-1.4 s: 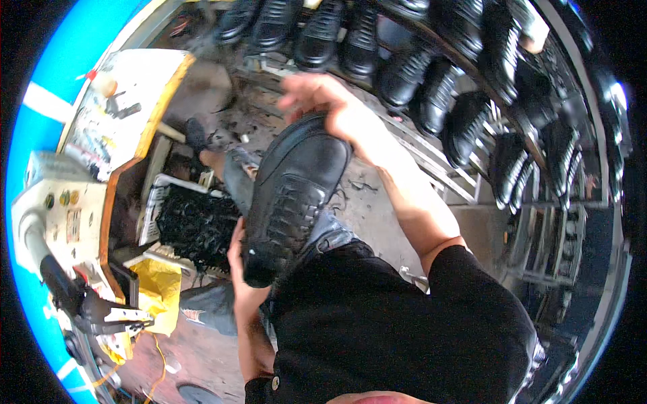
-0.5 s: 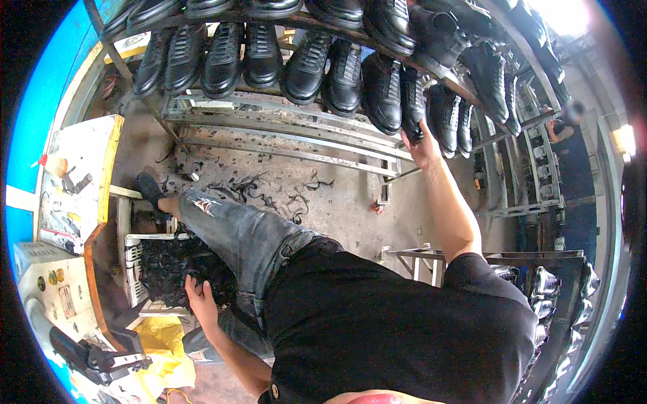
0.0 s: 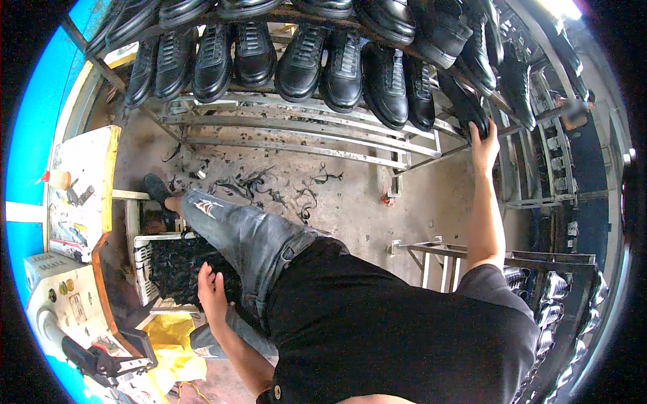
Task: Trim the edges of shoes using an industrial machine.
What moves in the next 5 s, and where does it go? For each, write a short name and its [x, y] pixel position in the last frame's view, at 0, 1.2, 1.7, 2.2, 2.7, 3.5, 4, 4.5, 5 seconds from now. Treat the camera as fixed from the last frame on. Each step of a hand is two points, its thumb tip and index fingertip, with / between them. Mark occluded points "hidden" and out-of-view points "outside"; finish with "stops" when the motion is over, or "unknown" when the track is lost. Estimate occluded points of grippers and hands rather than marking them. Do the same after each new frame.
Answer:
black leather shoe: [464, 104] [135, 312] [146, 298] [137, 334] [150, 360] [147, 346] [146, 309] [134, 340] [145, 383]
left hand: [218, 276]/[206, 265] [202, 350]/[166, 352] [197, 328]/[147, 334] [196, 364]/[174, 357] [191, 383]/[175, 398] [185, 344]/[159, 343] [180, 347]/[157, 337] [197, 366]/[182, 355] [189, 390]/outside
right hand: [474, 126]/[485, 118] [177, 213]/[154, 160] [187, 192]/[172, 149] [163, 269]/[120, 226] [168, 322]/[134, 299] [195, 316]/[147, 302] [193, 232]/[143, 219] [166, 276]/[101, 252] [184, 349]/[133, 330]

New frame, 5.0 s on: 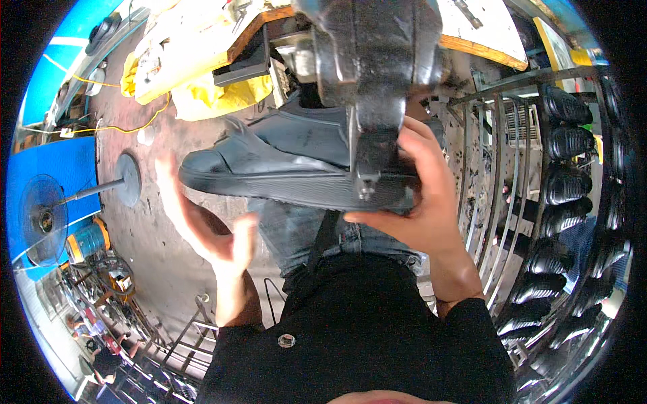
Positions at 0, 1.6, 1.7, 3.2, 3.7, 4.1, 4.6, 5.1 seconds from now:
black leather shoe: [298, 162] [397, 162] [399, 161] [486, 382] [500, 355] [496, 357] hidden hidden
black leather shoe: hidden hidden hidden hidden [487, 373] [486, 384] [465, 246] [453, 161]
left hand: [258, 213]/[166, 171] [370, 201]/[349, 148] [372, 199]/[347, 146] [366, 144]/[369, 133] [363, 165]/[367, 150] [394, 181]/[402, 169] [362, 184]/[405, 167] [380, 221]/[342, 110]
right hand: [358, 215]/[387, 119] [429, 200]/[436, 150] [436, 198]/[443, 149] [463, 390]/[464, 392] [464, 358]/[489, 365] [471, 392]/[478, 398] [499, 295]/[506, 267] [521, 213]/[530, 178]

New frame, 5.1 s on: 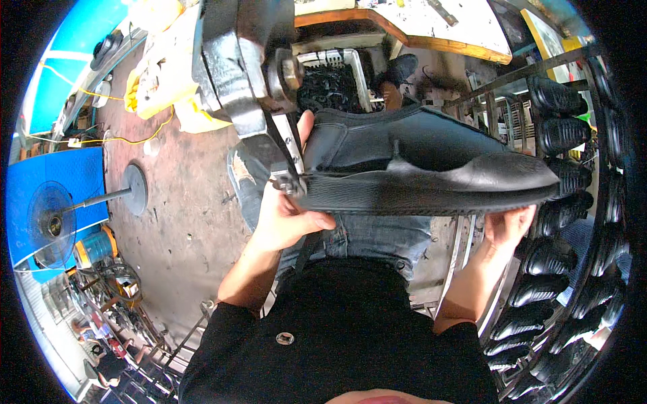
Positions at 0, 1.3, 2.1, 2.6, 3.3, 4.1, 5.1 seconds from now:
black leather shoe: [420, 165] [316, 168] [368, 155] [387, 157] [373, 153] [290, 162] [351, 166]
left hand: [339, 229]/[305, 125] [314, 201]/[303, 140] [309, 206]/[294, 138] [333, 202]/[313, 145] [276, 191]/[268, 147] [296, 206]/[263, 128] [332, 215]/[304, 148]
right hand: [509, 214]/[520, 175] [332, 195]/[336, 137] [409, 185]/[419, 123] [431, 180]/[445, 125] [453, 200]/[488, 110] [315, 206]/[323, 124] [379, 209]/[389, 168]

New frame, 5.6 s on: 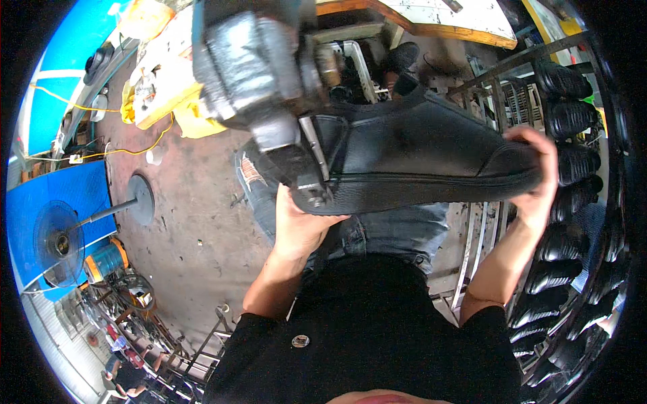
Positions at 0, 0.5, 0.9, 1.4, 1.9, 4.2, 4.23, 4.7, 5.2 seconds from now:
black leather shoe: [414, 154] [505, 269] [499, 383] [497, 372] hidden hidden hidden hidden hidden
left hand: [349, 210]/[321, 164] [335, 159]/[330, 134] [353, 170]/[360, 150] [364, 201]/[376, 178] outside/[357, 401] outside outside outside outside
right hand: [492, 197]/[519, 131] [485, 331]/[517, 325] [482, 387]/[482, 399] [415, 353]/[428, 354] outside/[204, 403] outside outside outside outside

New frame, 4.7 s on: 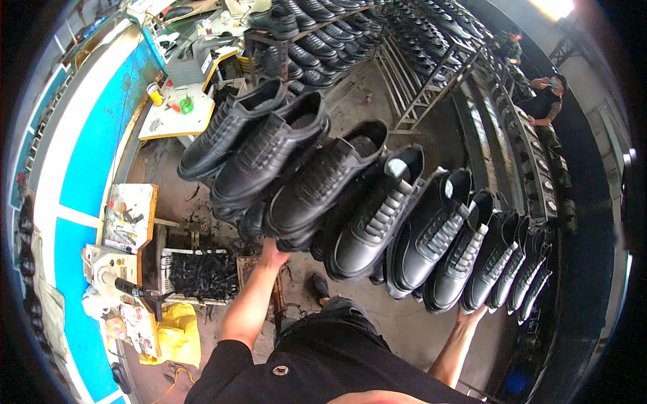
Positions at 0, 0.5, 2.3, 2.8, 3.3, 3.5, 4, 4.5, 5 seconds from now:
wheeled metal rack of black shoes: [379, 227] [392, 244] [163, 228] stops
black leather shoe: [227, 129] [190, 125] hidden hidden [167, 47] [179, 46] [176, 100] [216, 268] [217, 259]
left hand: [276, 218]/[292, 211] [256, 230]/[269, 224] [222, 304]/[221, 301] [220, 304]/[218, 300] [207, 304]/[205, 299] [203, 299]/[201, 294] [199, 291]/[197, 285] [189, 308]/[169, 304] [183, 305]/[165, 304]
right hand: [494, 288]/[492, 276] [465, 290]/[470, 276] [133, 86]/[133, 84] [133, 88]/[131, 74] [116, 131]/[104, 126] [110, 107]/[107, 93] [125, 187]/[116, 169] [201, 243]/[197, 231] [199, 236]/[193, 217]

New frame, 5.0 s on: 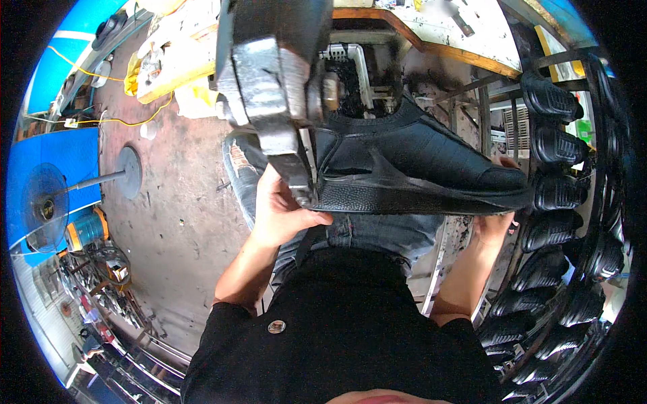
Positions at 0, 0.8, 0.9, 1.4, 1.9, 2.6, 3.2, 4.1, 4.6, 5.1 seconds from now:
black leather shoe: [409, 167] [331, 155] [329, 156] [382, 169] [399, 164] [302, 151] [326, 173] [354, 161] [404, 144] [402, 159]
left hand: [334, 221]/[303, 147] [306, 205]/[292, 180] [302, 206]/[290, 183] [350, 222]/[311, 134] [319, 218]/[280, 140] [232, 197]/[205, 154] [326, 203]/[318, 146] [336, 211]/[324, 152] [327, 197]/[312, 142] [351, 207]/[344, 150]
right hand: [477, 192]/[500, 157] [354, 172]/[363, 163] [353, 175]/[360, 165] [469, 173]/[458, 149] [484, 199]/[501, 145] [382, 188]/[402, 123] [338, 197]/[346, 137] [361, 193]/[374, 129] [452, 177]/[474, 108] [438, 186]/[458, 129]

